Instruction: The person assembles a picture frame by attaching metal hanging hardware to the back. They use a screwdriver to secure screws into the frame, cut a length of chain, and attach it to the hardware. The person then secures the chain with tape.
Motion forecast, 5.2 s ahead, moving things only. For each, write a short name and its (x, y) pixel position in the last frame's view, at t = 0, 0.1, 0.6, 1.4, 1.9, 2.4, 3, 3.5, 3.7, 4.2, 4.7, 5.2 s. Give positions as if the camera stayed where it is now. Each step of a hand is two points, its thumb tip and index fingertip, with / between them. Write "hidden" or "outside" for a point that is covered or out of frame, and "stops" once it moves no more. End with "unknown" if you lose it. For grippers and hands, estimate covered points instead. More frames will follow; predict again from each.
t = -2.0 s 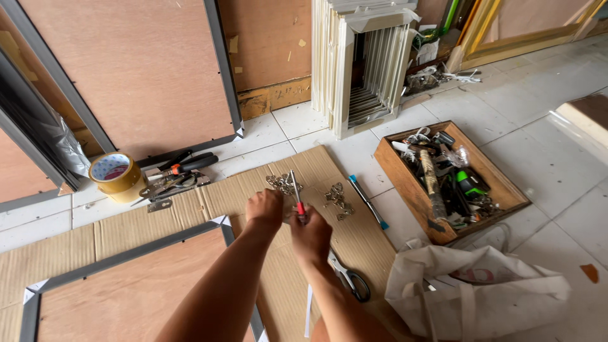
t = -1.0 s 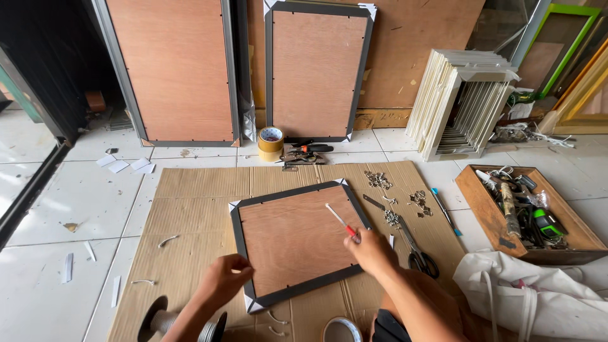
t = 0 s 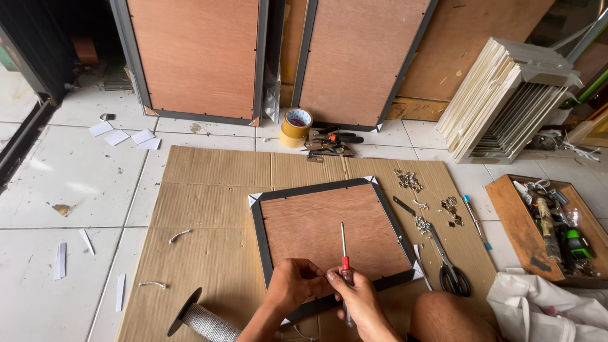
red-collared screwdriver: (346, 263) (345, 261) (345, 261) (338, 258) (337, 257) (339, 257) (331, 263) (301, 278) (297, 278) (295, 277) (284, 270) (280, 271)
small metal ring hanger: (324, 275) (323, 273) (324, 275) (320, 272) (320, 273) (321, 275) (264, 269) (272, 277) (269, 276) (272, 275) (266, 272) (272, 273)
left hand: (325, 280)/(323, 281) (324, 280)/(323, 281) (321, 282)/(322, 277) (314, 280)/(314, 272) (316, 275)/(316, 270) (322, 276)/(316, 272) (257, 273)/(263, 273) (262, 280)/(269, 277) (262, 277)/(268, 276) (262, 277)/(269, 275) (259, 271)/(266, 270) (261, 276)/(269, 272)
right hand: (327, 274)/(328, 275) (328, 273)/(327, 274) (325, 274)/(326, 269) (320, 273)/(323, 272) (320, 274)/(326, 272) (320, 276)/(325, 273) (343, 280)/(343, 267) (316, 284)/(310, 270) (313, 284)/(307, 270) (321, 286)/(300, 279) (311, 272)/(295, 268) (302, 266)/(281, 269)

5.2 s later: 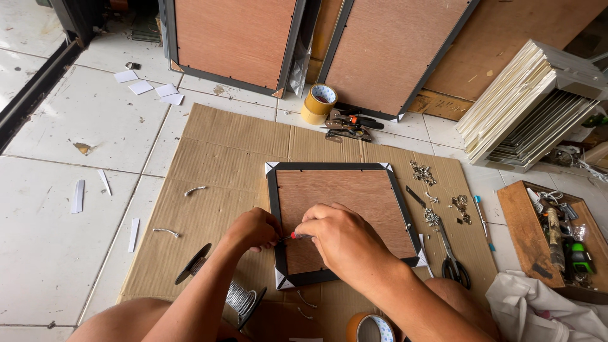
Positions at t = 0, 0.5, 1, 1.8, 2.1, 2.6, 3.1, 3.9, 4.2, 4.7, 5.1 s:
left hand: (270, 243)/(278, 240) (274, 243)/(281, 238) (273, 243)/(280, 238) (275, 244)/(281, 240) (274, 244)/(282, 239) (275, 245)/(280, 239) (277, 245)/(280, 239) (270, 252)/(275, 246) stops
right hand: (318, 233)/(297, 234) (314, 235)/(301, 234) (307, 230)/(299, 232) (306, 230)/(300, 233) (299, 229)/(297, 233) (305, 231)/(305, 232) (319, 235)/(304, 235) (323, 209)/(288, 218) (313, 213)/(316, 218) (302, 225)/(308, 212) (307, 215)/(306, 219)

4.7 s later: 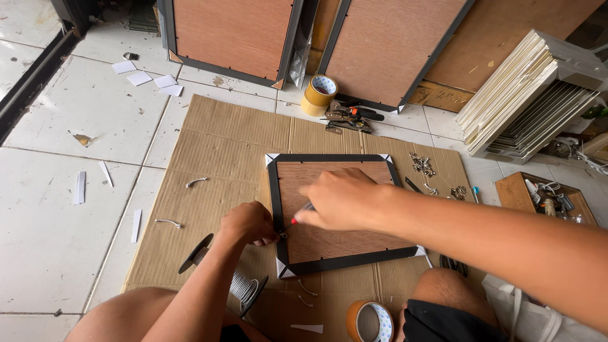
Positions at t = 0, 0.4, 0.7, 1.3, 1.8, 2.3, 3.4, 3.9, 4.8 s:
right hand: (302, 215)/(309, 202) (307, 205)/(307, 210) (306, 220)/(290, 213) (293, 204)/(296, 205) (287, 210)/(304, 222) (309, 206)/(313, 211) (303, 210)/(303, 205) (305, 203)/(305, 210) (310, 212)/(303, 204)

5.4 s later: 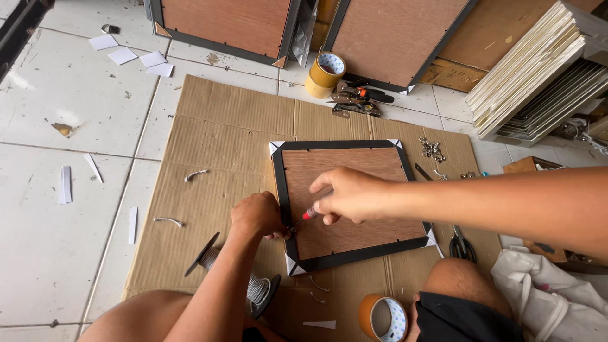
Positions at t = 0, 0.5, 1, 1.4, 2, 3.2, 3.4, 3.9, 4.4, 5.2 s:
red-collared screwdriver: (307, 216) (304, 215) (315, 215) (307, 227) (311, 217) outside stops
small metal ring hanger: (291, 230) (291, 229) (293, 228) (295, 229) (293, 230) (300, 234) stops
black spool of white cord: (247, 282) (247, 282) (247, 282) (247, 282) (247, 282) (273, 296) (281, 291) (291, 273) (229, 255) (241, 276)
length of white cord: hidden hidden hidden hidden hidden (325, 264) (339, 273) (365, 233) (366, 207) (394, 191)
left hand: (285, 237)/(279, 233) (285, 234)/(278, 230) (291, 237)/(277, 222) (295, 237)/(276, 215) (290, 236)/(281, 227) (318, 309)/(281, 259) (293, 271)/(284, 264) (283, 237)/(278, 221) (246, 232)/(222, 229) (324, 221)/(314, 229)
right hand: (318, 209)/(315, 192) (309, 201)/(303, 196) (326, 204)/(323, 199) (334, 219)/(313, 226) (322, 212)/(307, 209) (363, 265)/(354, 280) (381, 263)/(370, 274) (409, 213)/(409, 225) (456, 194)/(460, 203) (479, 169)/(467, 171)

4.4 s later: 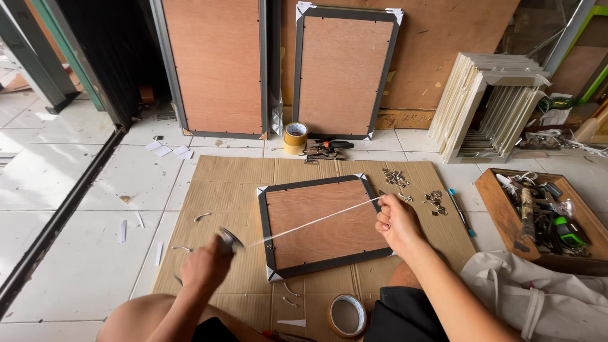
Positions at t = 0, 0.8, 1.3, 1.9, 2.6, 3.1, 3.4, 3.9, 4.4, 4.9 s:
black spool of white cord: (211, 256) (208, 257) (208, 257) (252, 255) (296, 309) (296, 309) (296, 309) (296, 309) (303, 297) (294, 308)
length of white cord: (316, 220) (338, 206) (319, 243) (235, 220) (329, 255) (278, 268) (319, 249) (294, 261) (312, 241) (259, 271)
black-handled scissors: (423, 242) (423, 242) (423, 242) (423, 242) (423, 242) (423, 242) (423, 242) (424, 237) (424, 232) (309, 245)
left hand: (234, 251)/(217, 251) (289, 236)/(282, 244) (262, 245)/(264, 247) (262, 231)/(264, 208) (268, 249)/(273, 251) (270, 256)/(278, 254) (313, 255)/(311, 251) (289, 245)/(290, 246) (312, 227)/(310, 231) (264, 229)/(255, 244)
right hand: (381, 199)/(385, 205) (399, 179)/(393, 183) (366, 208)/(360, 203) (238, 202)/(235, 213) (388, 251)/(386, 246) (298, 306)/(301, 319) (362, 243)/(356, 247) (416, 258)/(430, 252) (414, 247)/(432, 248) (304, 251)/(292, 267)

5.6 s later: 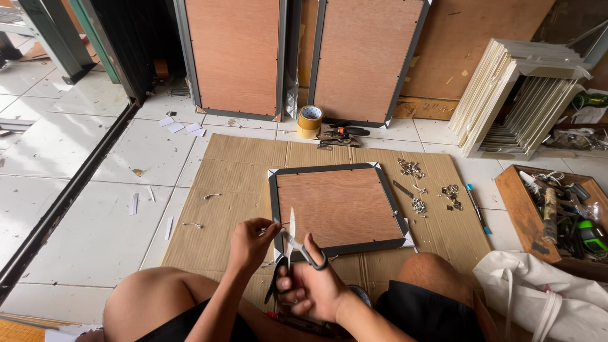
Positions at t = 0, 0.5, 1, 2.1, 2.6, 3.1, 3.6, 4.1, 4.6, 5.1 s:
length of white cord: (276, 235) (279, 236) (279, 238) (295, 250) (366, 265) (369, 258) (371, 171) (318, 211) (318, 212) (324, 207)
black-handled scissors: (291, 243) (296, 240) (295, 238) (362, 213) (443, 246) (438, 245) (431, 244) (424, 242) stops
left hand: (278, 224)/(277, 231) (284, 225)/(284, 230) (284, 229)/(284, 233) (294, 217)/(292, 223) (370, 205)/(364, 201) (366, 196)/(361, 196) (278, 229)/(280, 223) (287, 235)/(290, 230) (282, 233)/(283, 232) (276, 233)/(281, 233)
right hand: (310, 231)/(287, 273) (307, 230)/(287, 276) (306, 231)/(297, 273) (343, 243)/(363, 228) (468, 255)/(468, 262) (376, 202)/(376, 190) (380, 158)/(371, 161) (292, 223)/(288, 228) (293, 226)/(288, 229) (287, 232)/(290, 230)

